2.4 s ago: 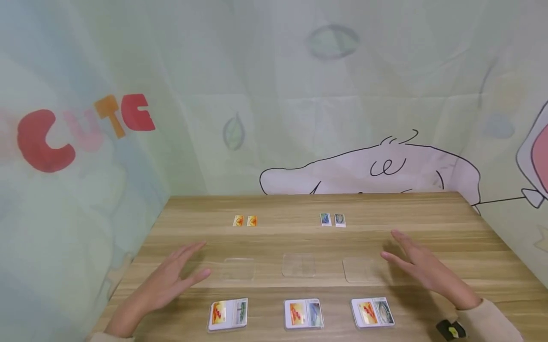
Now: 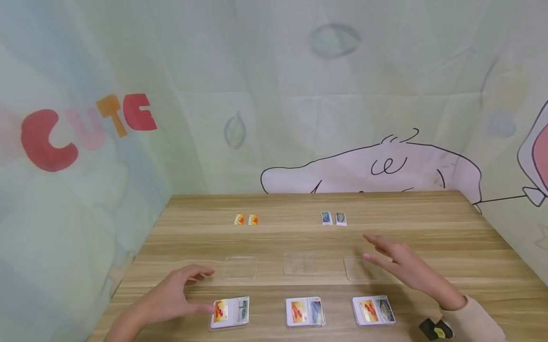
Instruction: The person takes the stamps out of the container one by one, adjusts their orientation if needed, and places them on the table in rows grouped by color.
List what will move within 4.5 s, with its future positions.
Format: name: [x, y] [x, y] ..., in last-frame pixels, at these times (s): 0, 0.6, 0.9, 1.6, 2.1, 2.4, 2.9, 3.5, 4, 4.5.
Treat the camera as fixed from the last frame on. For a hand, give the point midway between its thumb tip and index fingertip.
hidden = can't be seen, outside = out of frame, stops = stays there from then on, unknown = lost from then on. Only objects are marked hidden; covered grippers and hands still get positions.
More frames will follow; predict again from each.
left hand: [206, 286] [206, 295] [207, 299] [212, 305] [212, 310] stops
right hand: [352, 243] [345, 246] [340, 248] [331, 253] [322, 256] [316, 257] [306, 263] [296, 270] [291, 275] [288, 277]

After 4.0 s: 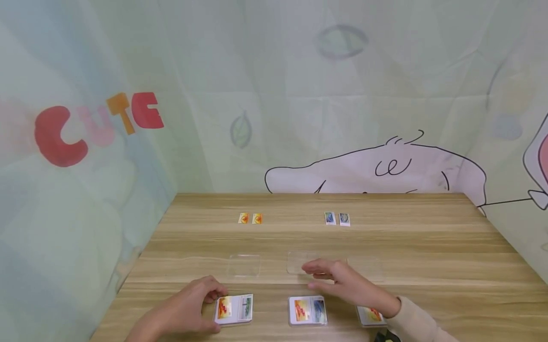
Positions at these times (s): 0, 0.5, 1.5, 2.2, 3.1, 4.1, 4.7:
right hand: [295, 273] [291, 276] [280, 280] [274, 278] [264, 276] [255, 278] [251, 280]

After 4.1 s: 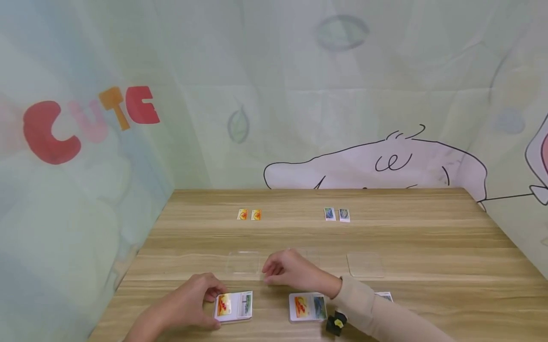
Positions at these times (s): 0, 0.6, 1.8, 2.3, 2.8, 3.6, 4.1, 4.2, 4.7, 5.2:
right hand: [255, 276] [250, 278] [241, 286] [238, 288] [235, 293] [236, 294] [237, 293] [237, 292] [238, 290] [238, 286]

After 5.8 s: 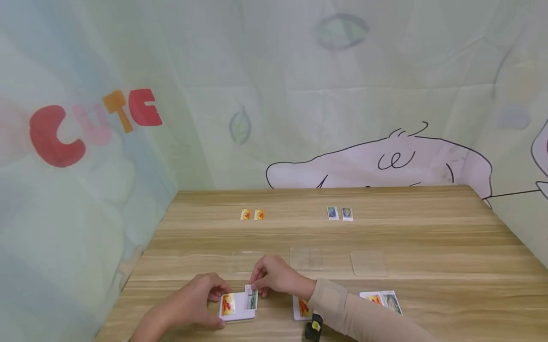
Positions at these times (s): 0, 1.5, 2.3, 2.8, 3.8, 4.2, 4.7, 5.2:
green landscape stamp: [251, 297] [253, 289] [259, 282] [262, 281] [269, 273] [273, 271] [275, 267] [280, 266]
right hand: [242, 285] [246, 276] [252, 271] [255, 269] [264, 262] [266, 259] [269, 256] [274, 254]

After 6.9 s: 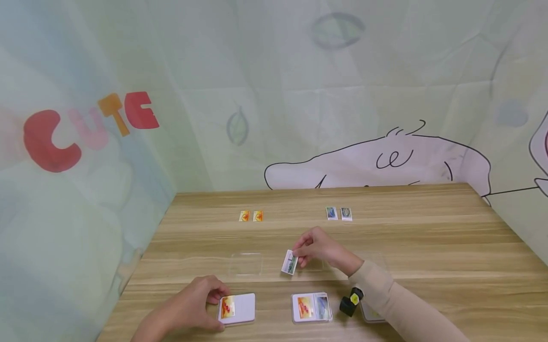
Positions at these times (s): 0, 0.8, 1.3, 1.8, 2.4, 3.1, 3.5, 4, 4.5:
green landscape stamp: [290, 262] [294, 261] [298, 259] [301, 257] [305, 256] [307, 255] [309, 253] [314, 251] [319, 248]
right hand: [283, 252] [288, 250] [292, 249] [295, 247] [298, 245] [301, 244] [303, 243] [307, 241] [311, 238]

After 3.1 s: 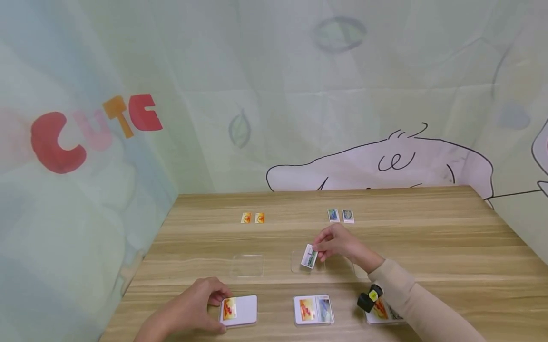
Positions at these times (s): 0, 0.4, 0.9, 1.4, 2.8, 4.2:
green landscape stamp: [309, 256] [311, 255] [316, 253] [321, 250] [335, 246] [350, 238]
right hand: [303, 246] [305, 244] [309, 243] [313, 240] [327, 236] [342, 229]

